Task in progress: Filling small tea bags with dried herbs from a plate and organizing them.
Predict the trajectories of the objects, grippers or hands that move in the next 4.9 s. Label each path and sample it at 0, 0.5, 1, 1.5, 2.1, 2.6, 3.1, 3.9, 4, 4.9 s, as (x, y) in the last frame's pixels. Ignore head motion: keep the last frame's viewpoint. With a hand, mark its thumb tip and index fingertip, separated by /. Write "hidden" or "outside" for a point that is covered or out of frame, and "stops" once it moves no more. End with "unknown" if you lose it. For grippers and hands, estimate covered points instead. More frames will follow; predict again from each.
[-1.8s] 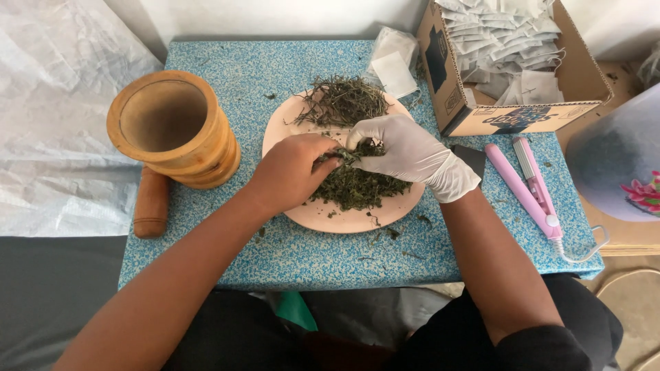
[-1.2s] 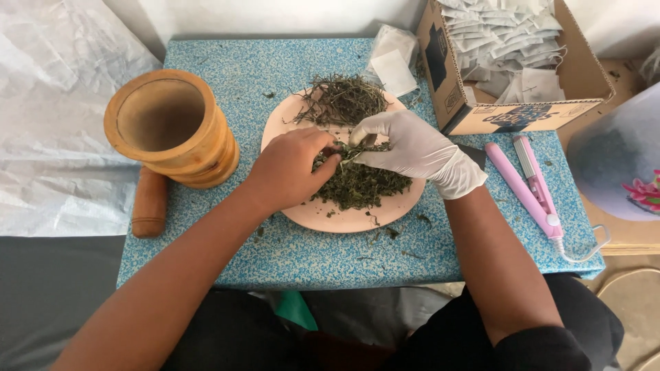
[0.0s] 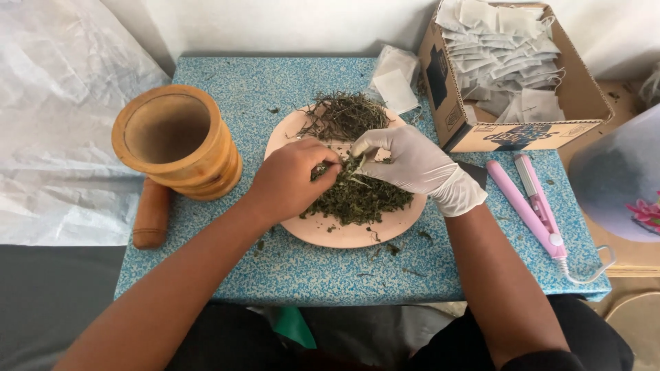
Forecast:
left hand: (335, 164)/(336, 162) (336, 163)/(336, 161) (336, 165)/(333, 166) (335, 172)/(328, 175) (332, 185)/(326, 177) (315, 211)/(312, 170) (323, 198)/(313, 178) (320, 168)/(324, 170) (320, 166)/(326, 168) (325, 156)/(334, 131)
right hand: (365, 169)/(347, 155) (352, 178)/(344, 163) (349, 163)/(342, 158) (355, 159)/(348, 152) (365, 149)/(356, 132) (367, 169)/(352, 158) (345, 176)/(334, 163) (359, 165)/(343, 147) (357, 168)/(339, 150) (345, 175)/(338, 170)

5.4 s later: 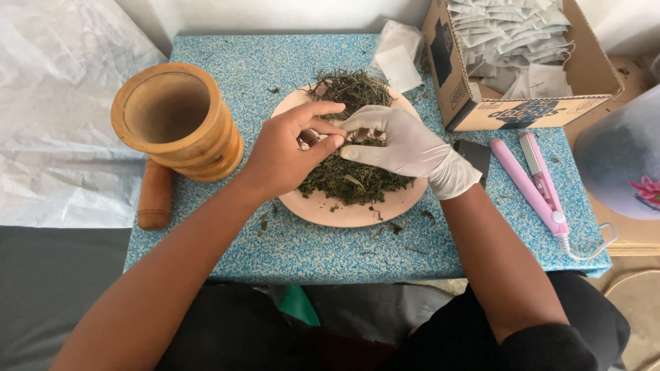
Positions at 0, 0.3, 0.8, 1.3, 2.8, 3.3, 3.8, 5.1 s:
left hand: (335, 137)/(341, 107) (327, 133)/(337, 105) (316, 124)/(320, 102) (326, 131)/(328, 104) (306, 144)/(325, 126) (317, 137)/(326, 118) (319, 136)/(325, 111) (306, 163)/(318, 144)
right hand: (340, 154)/(334, 134) (343, 146)/(338, 139) (344, 162)/(343, 152) (336, 135)/(328, 125) (355, 116)/(347, 104) (334, 139)/(331, 135) (338, 136)/(341, 133) (338, 133)/(333, 122)

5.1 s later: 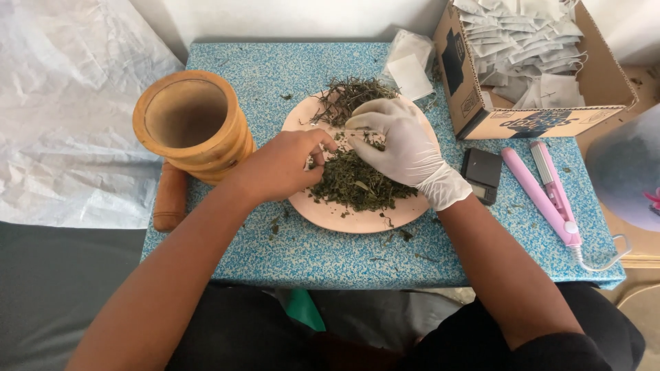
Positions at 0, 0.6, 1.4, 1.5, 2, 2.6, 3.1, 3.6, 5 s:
left hand: (319, 169)/(331, 150) (338, 148)/(346, 131) (342, 143)/(345, 136) (343, 142)/(345, 138) (342, 135)/(341, 137) (342, 135)/(342, 137) (348, 142)/(349, 130) (345, 132)/(348, 130) (348, 119)/(350, 121)
right hand: (352, 140)/(346, 129) (354, 153)/(353, 148) (358, 145)/(356, 138) (359, 139)/(355, 133) (363, 136)/(361, 131) (363, 136)/(360, 130) (359, 135)/(355, 129) (354, 136)/(348, 123) (360, 128)/(357, 117)

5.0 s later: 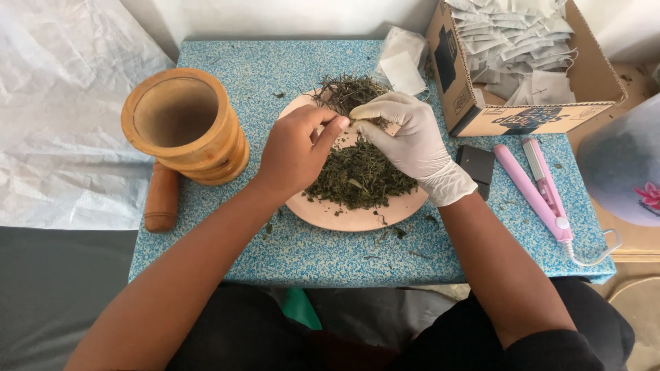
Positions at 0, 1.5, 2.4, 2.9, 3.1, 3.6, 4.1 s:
left hand: (339, 117)/(342, 119) (335, 137)/(342, 126) (329, 190)/(329, 157) (334, 194)/(328, 158) (332, 192)/(328, 160) (332, 194)/(328, 160) (323, 184)/(328, 161)
right hand: (352, 125)/(349, 114) (372, 122)/(356, 78) (359, 151)/(345, 135) (355, 144)/(336, 134) (355, 145)/(337, 134) (353, 146)/(340, 137) (358, 186)/(348, 153)

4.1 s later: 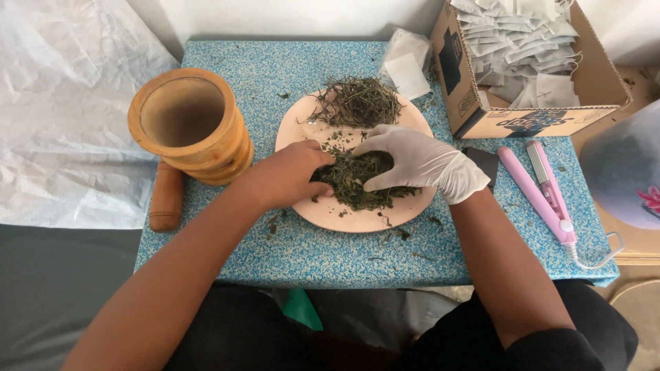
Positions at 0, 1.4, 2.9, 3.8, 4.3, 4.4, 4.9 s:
pile of dried green herb leaves: (359, 179) (362, 186) (368, 180) (370, 160) stops
left hand: (328, 185)/(333, 162) (336, 178)/(344, 152) (319, 182)/(341, 150) (309, 159)/(264, 105) (281, 119)/(257, 61) (286, 107)/(260, 52) (274, 86)/(249, 42)
right hand: (363, 187)/(353, 154) (359, 160)/(312, 141) (372, 168)/(363, 151) (314, 144)/(310, 154) (269, 94)/(264, 58) (271, 82)/(268, 46) (268, 73)/(279, 36)

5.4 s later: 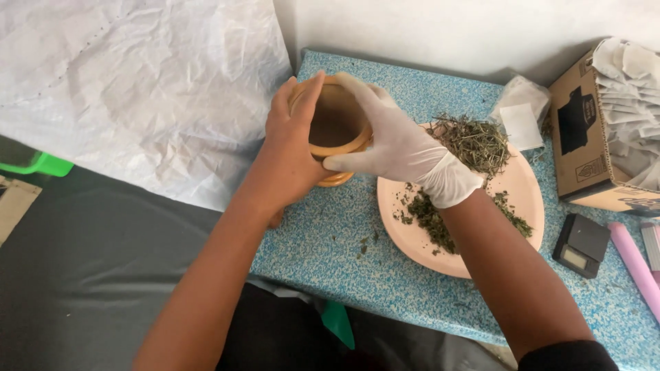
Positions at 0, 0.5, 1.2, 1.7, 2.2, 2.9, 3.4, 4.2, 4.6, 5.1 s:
wooden mortar: (330, 128) (330, 65) (330, 61) (311, 73) (300, 75) (302, 89) (317, 98) stops
pile of dried green herb leaves: (459, 218) (459, 218) (459, 218) (459, 218) (459, 218) (459, 218) (459, 218) (487, 236) (471, 233) (484, 239)
left hand: (340, 162)/(320, 75) (350, 93)/(329, 17) (352, 91)/(327, 6) (333, 98)/(304, 20) (323, 100)/(296, 34) (330, 105)/(312, 49) (387, 178)/(390, 149) (422, 246)/(410, 183) (401, 220)/(411, 186) (403, 226)/(414, 187)
right hand: (326, 164)/(330, 76) (331, 94)/(355, 6) (329, 86)/outside (312, 92)/(332, 17) (302, 95)/(317, 22) (313, 110)/(325, 33) (389, 167)/(374, 127) (455, 237)/(435, 184) (444, 213)/(428, 184) (440, 222)/(431, 184)

